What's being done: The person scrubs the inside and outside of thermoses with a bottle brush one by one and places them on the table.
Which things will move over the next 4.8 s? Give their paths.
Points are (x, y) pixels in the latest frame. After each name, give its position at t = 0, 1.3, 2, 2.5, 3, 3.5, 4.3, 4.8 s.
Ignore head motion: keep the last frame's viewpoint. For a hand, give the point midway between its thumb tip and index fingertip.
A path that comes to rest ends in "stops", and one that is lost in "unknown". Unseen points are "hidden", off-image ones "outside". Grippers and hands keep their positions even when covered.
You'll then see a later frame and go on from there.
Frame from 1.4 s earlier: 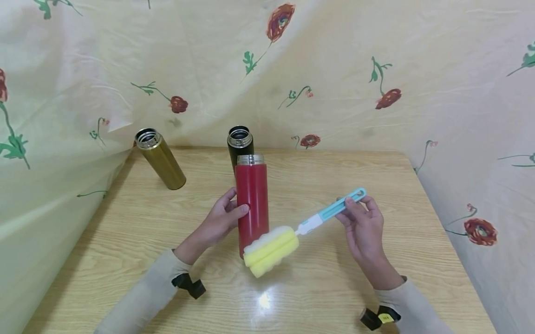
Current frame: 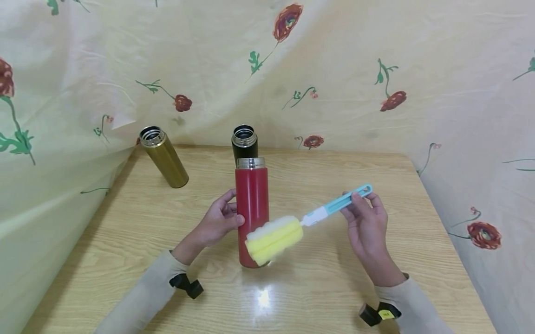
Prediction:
bottle brush with yellow sponge and blue handle: (310, 220) (313, 173) (316, 152) (312, 165) (311, 194) (307, 228) (308, 235) (311, 216)
right hand: (365, 192) (375, 157) (379, 145) (373, 157) (369, 179) (363, 201) (363, 204) (368, 191)

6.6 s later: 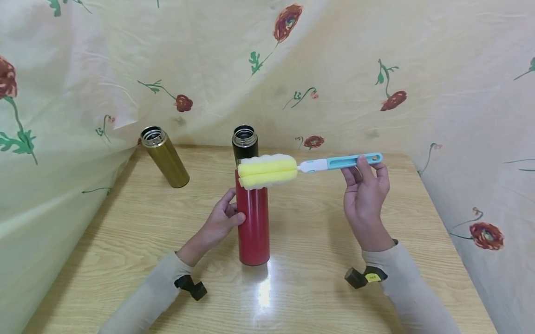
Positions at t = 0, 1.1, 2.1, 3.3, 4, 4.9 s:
red thermos: (252, 212) (254, 214) (254, 213) (244, 203) (240, 199) (233, 188)
bottle brush with yellow sponge and blue handle: (310, 166) (312, 166) (314, 164) (306, 196) (300, 226) (298, 237)
left hand: (257, 201) (255, 205) (258, 203) (246, 196) (242, 192) (232, 181)
right hand: (372, 156) (373, 158) (378, 157) (367, 185) (357, 205) (355, 216)

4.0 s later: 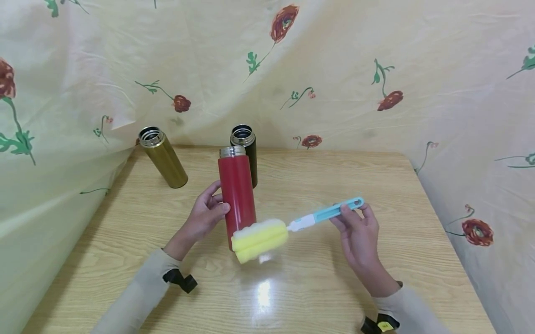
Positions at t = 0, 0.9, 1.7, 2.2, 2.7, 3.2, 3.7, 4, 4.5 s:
red thermos: (238, 199) (231, 188) (230, 189) (231, 189) (231, 189) (229, 190) (217, 183) (213, 180) (203, 167)
bottle brush with yellow sponge and blue handle: (298, 225) (296, 236) (291, 236) (286, 233) (284, 236) (284, 232) (287, 236) (294, 232) (311, 222)
left hand: (240, 192) (230, 180) (229, 182) (230, 182) (230, 182) (229, 183) (217, 181) (214, 179) (211, 168)
right hand: (354, 204) (352, 214) (348, 216) (341, 214) (341, 214) (338, 212) (347, 213) (354, 212) (372, 205)

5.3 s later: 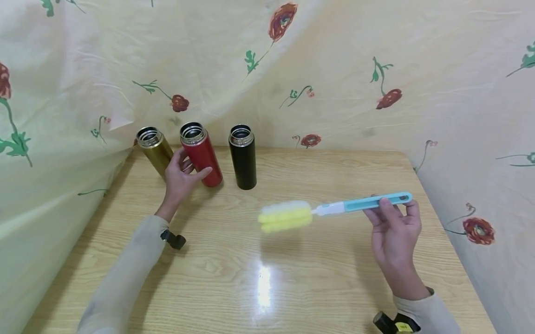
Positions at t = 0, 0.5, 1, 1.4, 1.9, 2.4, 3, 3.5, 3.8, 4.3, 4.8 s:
bottle brush with yellow sponge and blue handle: (334, 208) (344, 204) (349, 203) (351, 204) (362, 201) (362, 200) (372, 192) (376, 190) (376, 190) (379, 193) (378, 194)
left hand: (209, 156) (210, 155) (210, 156) (210, 156) (208, 158) (210, 174) (237, 171) (245, 162) (245, 160) stops
right hand: (398, 198) (408, 197) (412, 197) (416, 197) (426, 197) (428, 196) (442, 187) (445, 185) (446, 186) (450, 190) (450, 191)

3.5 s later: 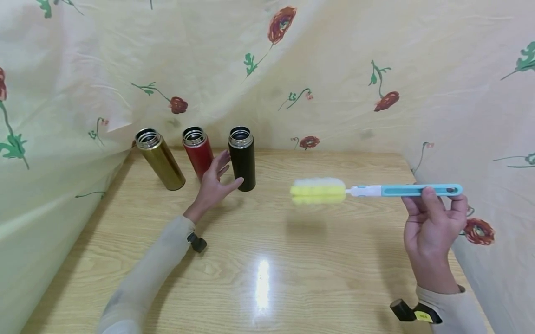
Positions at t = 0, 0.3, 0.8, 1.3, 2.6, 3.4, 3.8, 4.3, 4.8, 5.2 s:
black thermos: (242, 160) (242, 160) (242, 160) (243, 160) (247, 180) (244, 193) (245, 198) (245, 202) (245, 210) (247, 211)
bottle brush with yellow sponge and blue handle: (374, 191) (375, 191) (378, 194) (377, 195) (391, 174) (393, 148) (378, 143) (365, 150) (360, 155) (360, 153)
left hand: (244, 164) (244, 162) (247, 162) (248, 161) (253, 182) (248, 195) (251, 200) (252, 204) (254, 211) (255, 212)
right hand: (443, 187) (444, 187) (448, 192) (447, 193) (466, 166) (476, 131) (459, 122) (441, 124) (432, 126) (428, 125)

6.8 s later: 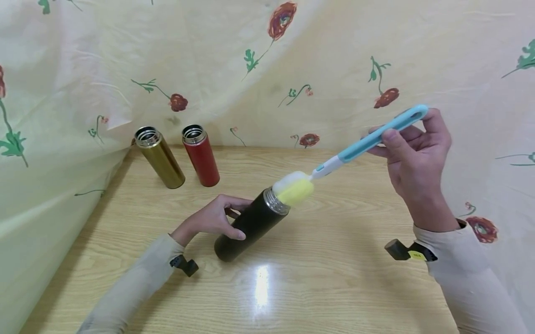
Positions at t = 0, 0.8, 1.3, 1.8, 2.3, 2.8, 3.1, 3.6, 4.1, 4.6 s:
black thermos: (252, 223) (253, 216) (251, 214) (253, 215) (259, 212) (258, 213) (256, 216) (255, 218) (253, 220) (251, 220)
bottle brush with yellow sponge and blue handle: (339, 160) (325, 162) (317, 164) (300, 180) (282, 191) (281, 194) (280, 195) (283, 196) (291, 192) (298, 189)
left hand: (260, 219) (260, 212) (259, 211) (261, 212) (266, 208) (265, 211) (263, 212) (263, 214) (260, 216) (259, 217)
right hand: (402, 126) (383, 128) (373, 133) (347, 150) (321, 166) (319, 172) (318, 173) (326, 171) (341, 164) (351, 160)

